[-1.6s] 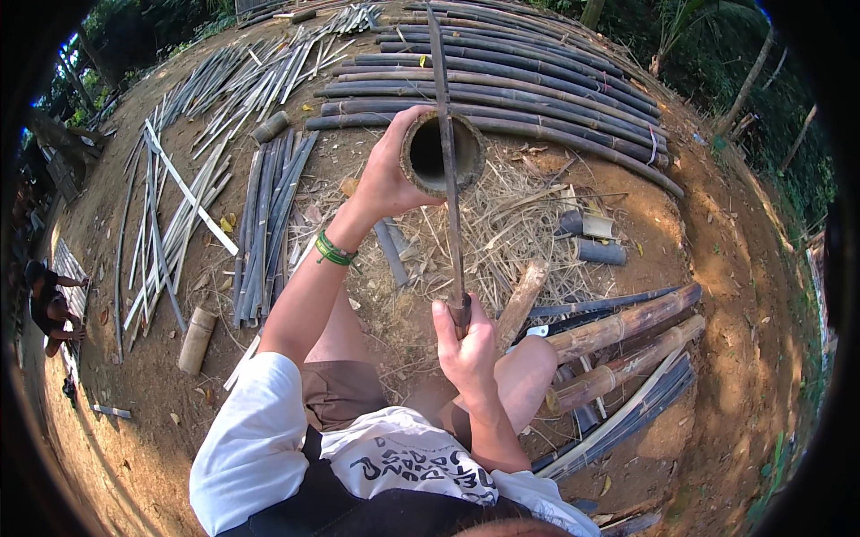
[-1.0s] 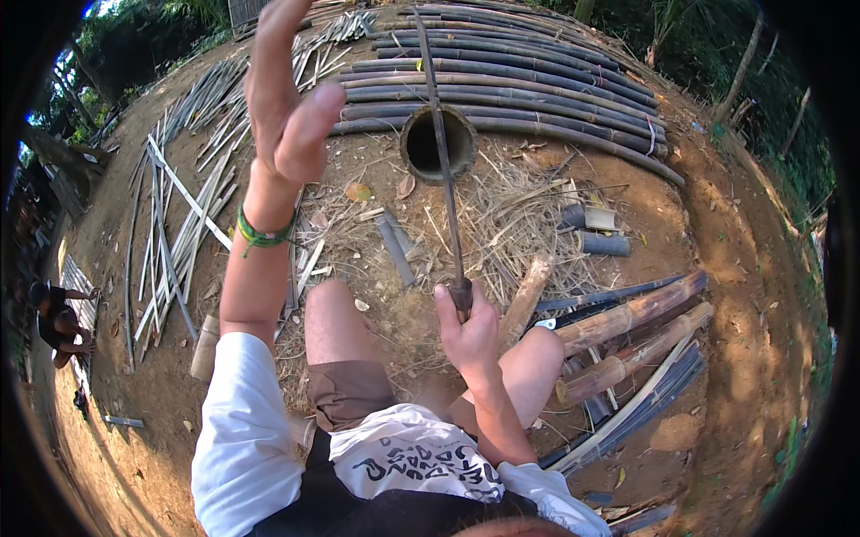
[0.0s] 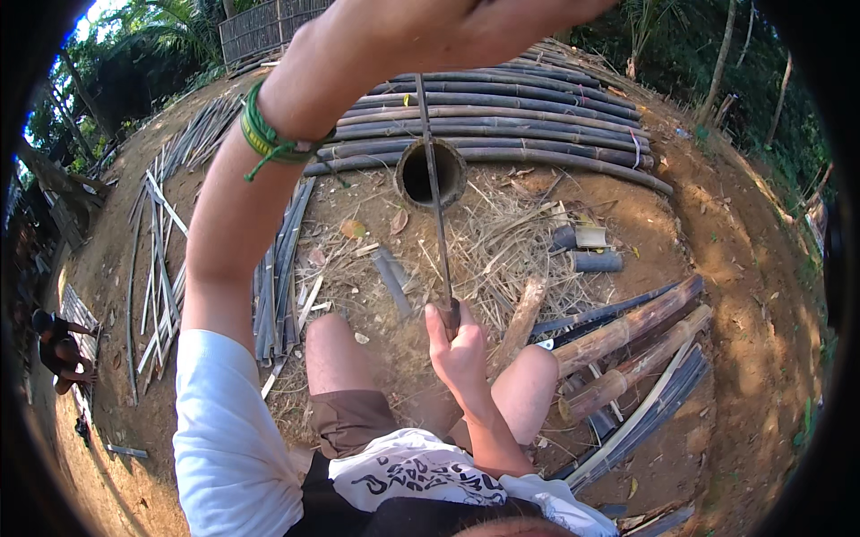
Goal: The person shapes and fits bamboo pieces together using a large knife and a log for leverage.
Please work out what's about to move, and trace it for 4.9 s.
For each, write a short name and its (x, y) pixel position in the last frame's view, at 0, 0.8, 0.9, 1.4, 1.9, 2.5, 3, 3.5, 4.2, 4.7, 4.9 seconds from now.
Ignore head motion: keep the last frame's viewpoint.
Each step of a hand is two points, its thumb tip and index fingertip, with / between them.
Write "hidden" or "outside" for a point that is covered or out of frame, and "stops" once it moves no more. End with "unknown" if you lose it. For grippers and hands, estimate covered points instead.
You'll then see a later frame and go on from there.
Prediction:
large knife with wooden handle: (437, 201) (452, 209) (450, 209) (443, 209) (437, 209) (433, 212) (459, 204) (489, 207) (478, 202) stops
thick hollow bamboo pole: (430, 175) (441, 176) (441, 177) (437, 176) (429, 174) (425, 179) (417, 182) (352, 206) (345, 207) (342, 209) (337, 211)
right hand: (429, 308)/(442, 318) (439, 313)/(448, 320) (439, 314)/(448, 321) (435, 314)/(446, 323) (432, 312)/(443, 321) (432, 314)/(442, 323) (446, 311)/(451, 317) (473, 295)/(469, 321) (464, 289)/(466, 317) stops

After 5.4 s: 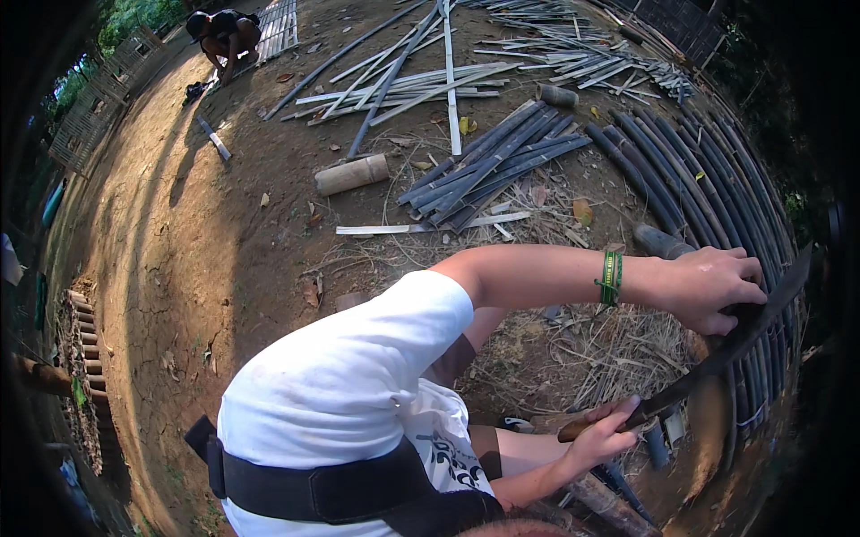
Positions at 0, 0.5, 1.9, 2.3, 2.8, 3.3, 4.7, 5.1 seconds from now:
large knife with wooden handle: (712, 362) (712, 364) (701, 340) (703, 338) (694, 314) (701, 312) (702, 323) (703, 320)
thick hollow bamboo pole: (669, 250) (670, 250) (738, 314) (744, 335) (782, 368) (729, 299) (728, 316) (734, 312)
right hand: (636, 397)/(612, 407) (638, 397)/(611, 409) (614, 389)/(604, 397) (616, 393)/(609, 401) (617, 380)/(609, 391) (623, 379)/(614, 388) stops

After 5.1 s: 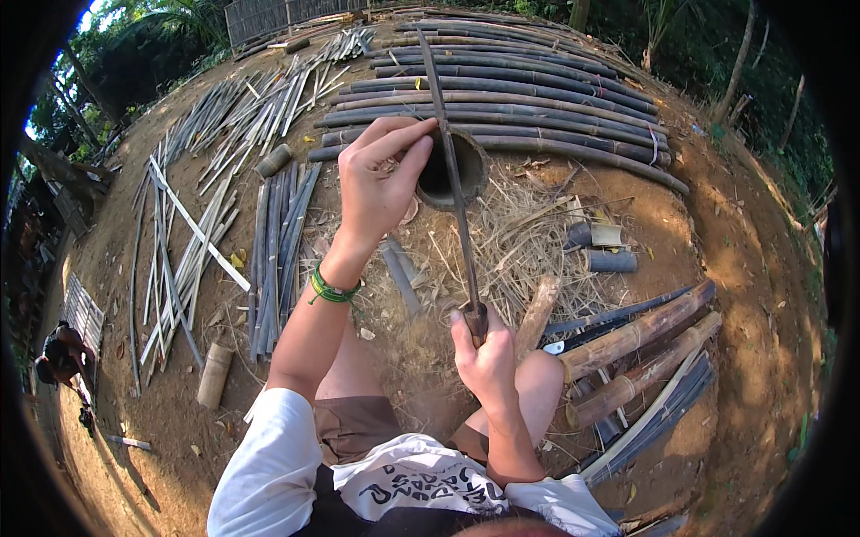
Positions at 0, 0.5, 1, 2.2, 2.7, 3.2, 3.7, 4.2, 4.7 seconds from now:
large knife with wooden handle: (457, 197) (464, 193) (457, 199) (470, 198) (457, 203) (425, 185) (319, 37) (335, 6) (407, 6)
thick hollow bamboo pole: (449, 169) (453, 176) (453, 176) (457, 189) (439, 204) (444, 166) (415, 98) (430, 77) outside
short wooden log: (537, 317) (537, 317) (537, 317) (537, 317) (537, 317) (537, 317) (537, 317) (529, 332) (575, 69)
right hand: (454, 315)/(464, 325) (457, 311)/(465, 320) (453, 306)/(464, 322) (463, 300)/(469, 317) (453, 307)/(464, 322) (445, 229)/(414, 238) (454, 267)/(480, 270) (498, 354)/(524, 358) (538, 133)/(567, 134)

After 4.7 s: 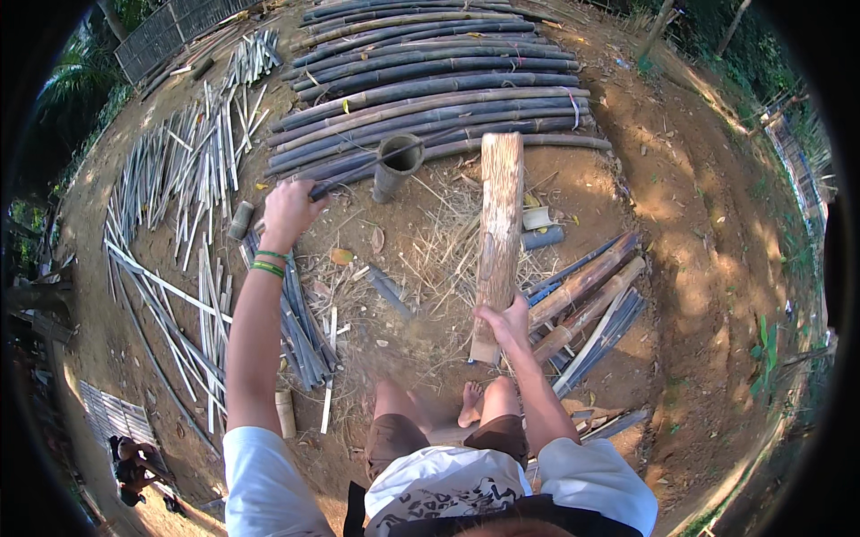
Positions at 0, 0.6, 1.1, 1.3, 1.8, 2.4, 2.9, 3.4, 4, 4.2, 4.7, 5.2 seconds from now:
large knife with wooden handle: (363, 166) (346, 134) (347, 101) (351, 101) (355, 100) (361, 105) (348, 98) (334, 97) (334, 102) (346, 108) (350, 127) (358, 142)
thick hollow bamboo pole: (394, 168) (361, 114) (360, 79) (358, 77) (349, 82) (358, 80) (353, 68) (349, 68) (342, 70) (346, 73) (362, 67) (368, 72)
short wooden log: (499, 242) (426, 175) (428, 73) (438, 113) (413, 117) (417, 109) outside outside (441, 83) outside (367, 109) (371, 120)
left hand: (326, 199)/(311, 195) (327, 165)/(313, 161) (325, 123)/(310, 123) (333, 125)/(319, 123) (339, 117)/(326, 114) (342, 125)/(328, 122) (319, 123)/(308, 121) (307, 116)/(296, 114) (313, 120)/(300, 119) (320, 128)/(305, 127) (331, 152)/(318, 151) (336, 162)/(325, 163)
right hand: (478, 309)/(493, 285) (436, 260)/(459, 219) (444, 164)/(458, 140) (453, 186)/(461, 177) (437, 176)/(444, 154) (435, 189)/(442, 167) (458, 85)/(485, 55) (450, 32)/(468, 12) (433, 143)/(449, 125) (416, 84)/(435, 57) (396, 172)/(406, 139) (394, 173)/(403, 154)

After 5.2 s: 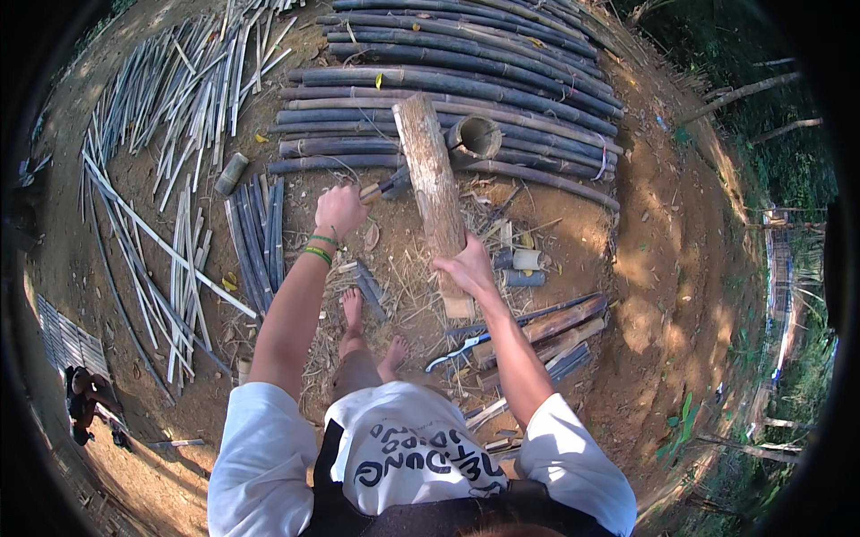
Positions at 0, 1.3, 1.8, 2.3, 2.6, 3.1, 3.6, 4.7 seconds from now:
large knife with wooden handle: (399, 181) (398, 145) (376, 141) (377, 138) (386, 145) (396, 141) (384, 157) (403, 163)
thick hollow bamboo pole: (454, 148) (438, 142) (422, 132) (418, 132) (432, 140) (430, 139) (440, 129) (457, 143)
short wooden log: (435, 201) (543, 161) (615, 152) (532, 149) (469, 187) (571, 136) (433, 144) (454, 139)
left hand: (368, 198)/(355, 191) (352, 162)/(346, 152) (337, 150)/(330, 140) (332, 151)/(324, 145) (345, 156)/(337, 150) (350, 151)/(347, 147) (347, 158)/(342, 155) (364, 179)/(358, 177)
right hand: (437, 259)/(449, 230) (491, 216)/(522, 193) (535, 164)/(565, 146) (496, 186)/(508, 171) (450, 213)/(469, 198) (457, 226)/(485, 190) (413, 220)/(429, 183) (423, 199)/(435, 173)

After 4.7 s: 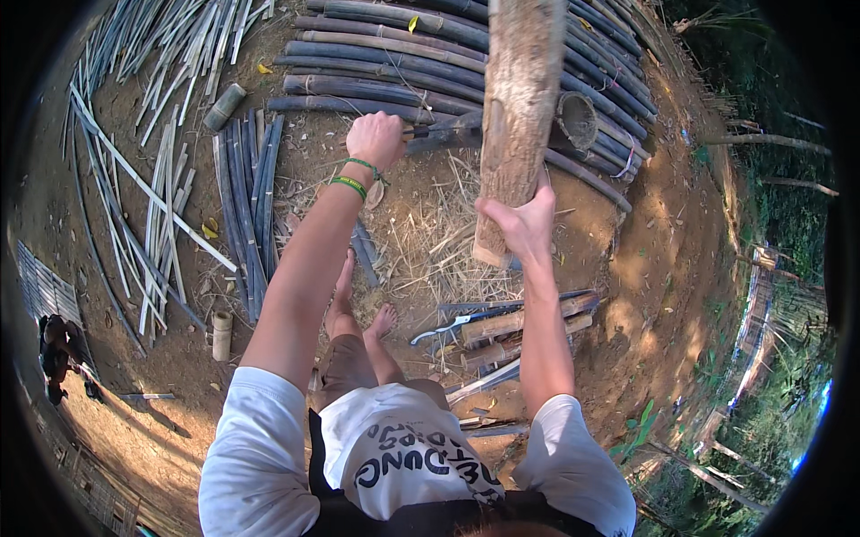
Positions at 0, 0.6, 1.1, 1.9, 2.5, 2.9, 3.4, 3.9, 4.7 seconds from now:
large knife with wooden handle: (446, 132) (433, 118) (416, 104) (411, 123) (426, 144) (433, 181) (392, 268) (389, 292) (391, 260)
thick hollow bamboo pole: (517, 125) (476, 120) (482, 98) (488, 105) (487, 112) (488, 125) (420, 223) (429, 265) (421, 256)
short wooden log: (517, 121) (512, 176) (669, 184) (475, 182) (465, 309) (491, 283) stops
left hand: (395, 141)/(387, 137) (388, 129)/(384, 115) (373, 114)/(365, 104) (373, 127)/(369, 119) (409, 172)/(381, 161) (413, 223)/(390, 218) (357, 306)/(342, 296) (348, 310)/(335, 293) (339, 296)/(329, 290)
right hand: (483, 195)/(501, 163) (479, 264)/(500, 225) (606, 174)/(642, 162) (467, 204)/(483, 193) (454, 318)/(462, 322) (453, 270)/(451, 267) (378, 318)/(369, 302) (441, 337)/(452, 324) (464, 279)/(479, 284)

